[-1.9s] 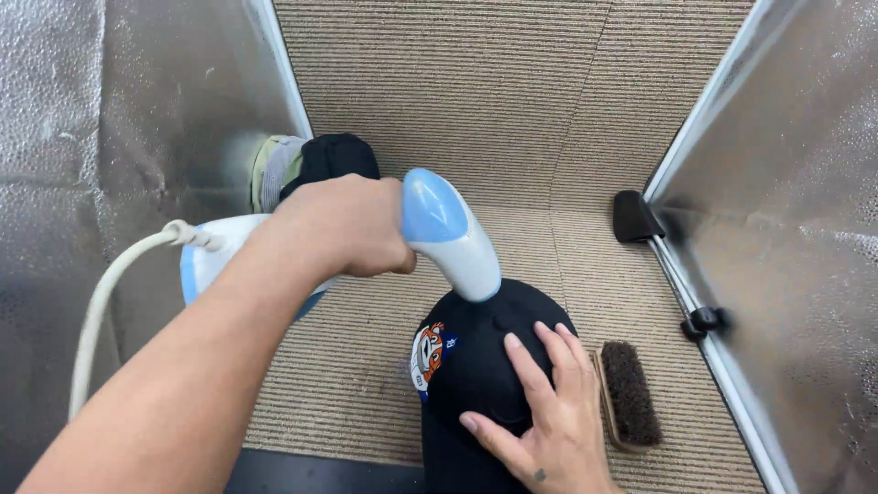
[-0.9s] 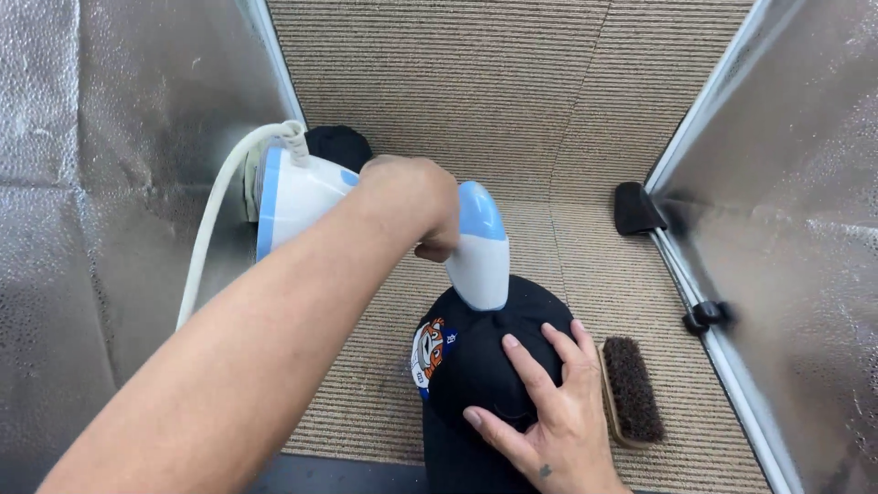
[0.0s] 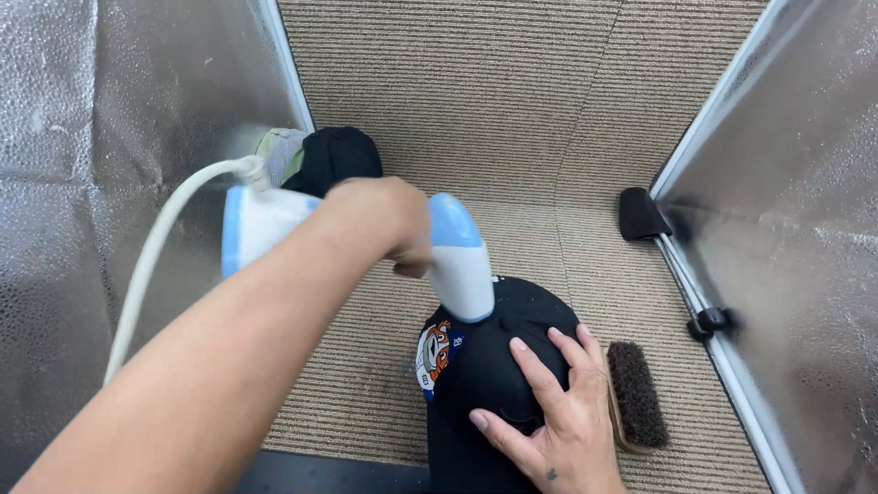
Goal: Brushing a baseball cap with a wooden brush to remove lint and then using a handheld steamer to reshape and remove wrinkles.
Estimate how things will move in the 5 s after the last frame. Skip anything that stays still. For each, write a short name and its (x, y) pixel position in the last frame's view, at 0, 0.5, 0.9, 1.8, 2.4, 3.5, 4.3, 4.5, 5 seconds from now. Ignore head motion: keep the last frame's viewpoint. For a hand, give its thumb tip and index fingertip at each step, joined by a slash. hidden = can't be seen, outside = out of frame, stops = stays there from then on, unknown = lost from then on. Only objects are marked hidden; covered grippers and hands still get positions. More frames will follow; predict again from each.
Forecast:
white and blue handheld steamer: (359, 240) (382, 243) (394, 231) (393, 230) (361, 244) (360, 431) (371, 439) (380, 455) (390, 431)
black baseball cap with tiger patch: (499, 377) (497, 378) (499, 379) (499, 382) (497, 383) (531, 365) (541, 366) (532, 363) (547, 366)
left hand: (402, 273)/(400, 241) (422, 271)/(418, 243) (432, 263)/(432, 236) (431, 264)/(431, 231) (406, 273)/(408, 242) (403, 411)/(377, 376) (422, 456)/(394, 409) (426, 476)/(402, 441) (443, 443)/(409, 413)
right hand: (480, 417)/(517, 348) (482, 418)/(517, 348) (481, 415)/(517, 348) (481, 417)/(515, 349) (488, 423)/(516, 354) (515, 288)/(502, 267) (510, 280)/(507, 268) stops

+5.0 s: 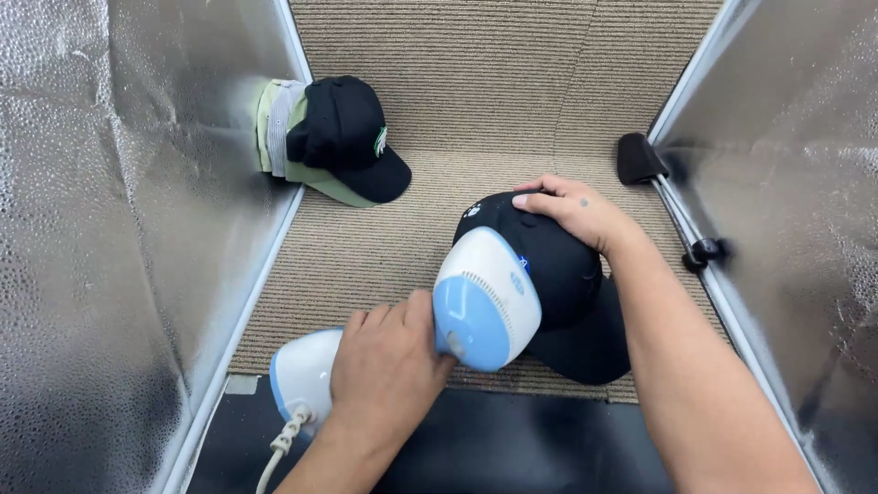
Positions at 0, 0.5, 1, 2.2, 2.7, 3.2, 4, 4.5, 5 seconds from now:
white and blue handheld steamer: (409, 343) (403, 333) (395, 303) (377, 330) (370, 343) (363, 303) (367, 252) (371, 290) (410, 272)
left hand: (457, 354)/(425, 325) (456, 348)/(424, 311) (445, 305)/(412, 280) (416, 301)/(406, 294) (411, 316)/(399, 305) (421, 289)/(376, 263) (431, 250)/(400, 219) (427, 283)/(382, 257) (426, 239)/(417, 244)
right hand: (517, 200)/(513, 199) (517, 201)/(511, 198) (514, 199)/(511, 192) (514, 193)/(510, 192) (517, 194)/(512, 190) (516, 194)/(509, 191) (517, 193)/(510, 194) (515, 195)/(509, 192) (568, 229)/(588, 234)

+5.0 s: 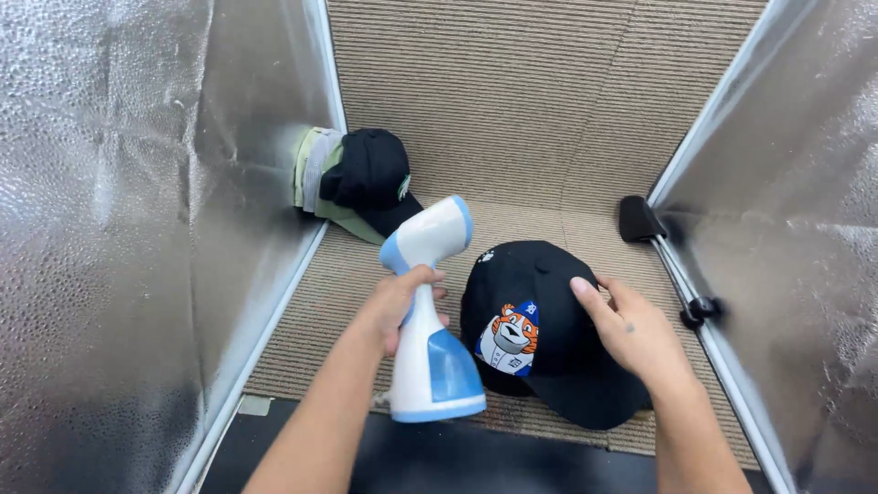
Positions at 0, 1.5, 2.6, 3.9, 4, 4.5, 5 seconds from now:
white and blue handheld steamer: (425, 309) (395, 315) (478, 303) (386, 376) (385, 343) (403, 289) (400, 274)
left hand: (444, 279)/(433, 284) (445, 328)/(429, 283) (535, 291)/(540, 286) (418, 373)/(395, 327) (426, 339)/(391, 303) (467, 301)/(463, 271) (451, 290)/(452, 268)
right hand: (574, 279)/(592, 286) (530, 248)/(526, 245) (537, 254)/(527, 243) (515, 258)/(503, 255) (506, 267)/(503, 251) (521, 242)/(512, 251) (522, 246)/(517, 258)

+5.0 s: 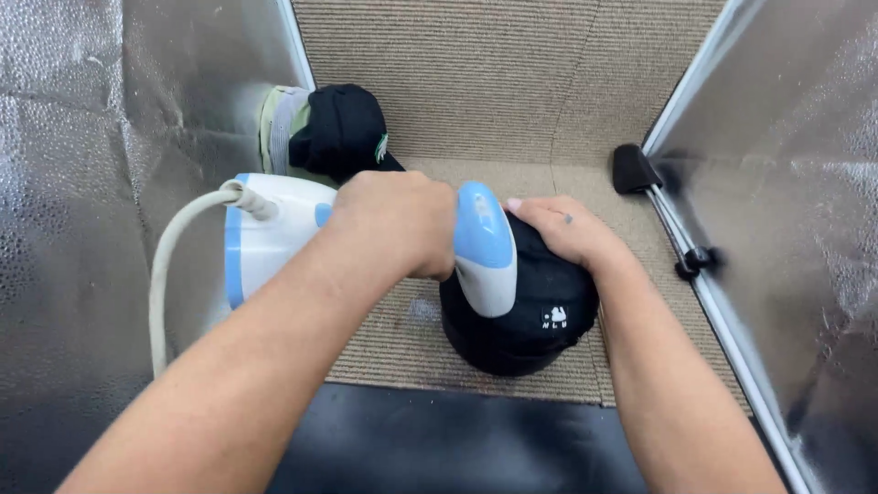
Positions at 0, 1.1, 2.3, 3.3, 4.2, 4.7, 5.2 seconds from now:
white and blue handheld steamer: (373, 240) (360, 364) (354, 341) (390, 397) (408, 332) (433, 407) (403, 377)
black baseball cap with tiger patch: (527, 288) (520, 291) (507, 285) (517, 285) (534, 286) (518, 287) (519, 289)
left hand: (429, 254)/(431, 230) (414, 333)/(373, 311) (399, 321)/(390, 314) (422, 404)/(394, 374) (447, 330)/(422, 304) (468, 382)/(453, 385) (434, 336)/(424, 336)

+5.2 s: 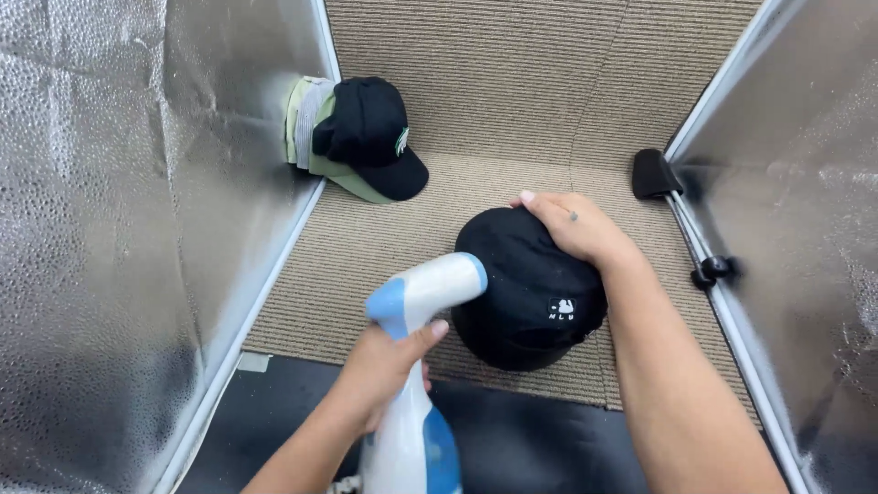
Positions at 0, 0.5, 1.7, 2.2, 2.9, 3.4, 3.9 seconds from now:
white and blue handheld steamer: (409, 364) (439, 311) (400, 204) (365, 269) (317, 310) (317, 334) (383, 328)
left hand: (441, 326)/(431, 326) (510, 292)/(511, 286) (456, 225)/(445, 192) (402, 271)/(384, 257) (335, 314)/(328, 287) (339, 334)/(335, 295) (411, 335)/(391, 306)
right hand: (526, 194)/(510, 207) (545, 196)/(517, 199) (536, 258)/(543, 201) (538, 256)/(542, 204) (580, 250)/(577, 206) (583, 271)/(546, 223) (558, 208)/(540, 205)

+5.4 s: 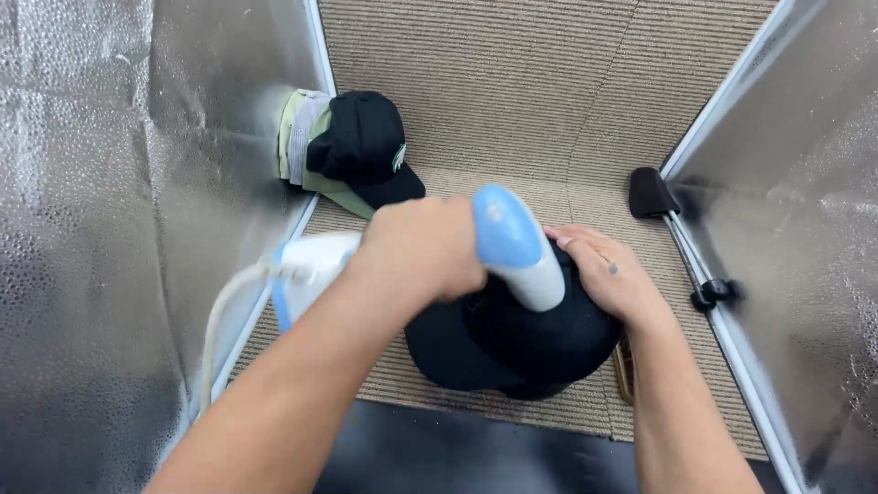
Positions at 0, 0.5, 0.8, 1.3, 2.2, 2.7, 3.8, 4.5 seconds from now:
white and blue handheld steamer: (418, 263) (338, 323) (347, 310) (347, 327) (348, 406) (340, 313) (262, 274) (263, 273)
left hand: (476, 261)/(455, 231) (397, 326)/(375, 287) (395, 307)/(383, 284) (392, 315)/(375, 293) (387, 394)/(374, 369) (379, 328)/(376, 303) (284, 264)/(249, 263) (423, 334)/(398, 308)
right hand: (561, 236)/(541, 233) (560, 235)/(541, 233) (558, 238)/(541, 236) (559, 239)/(543, 235) (562, 241)/(541, 233) (562, 242)/(540, 233) (570, 233)/(552, 231) (616, 276)/(589, 260)

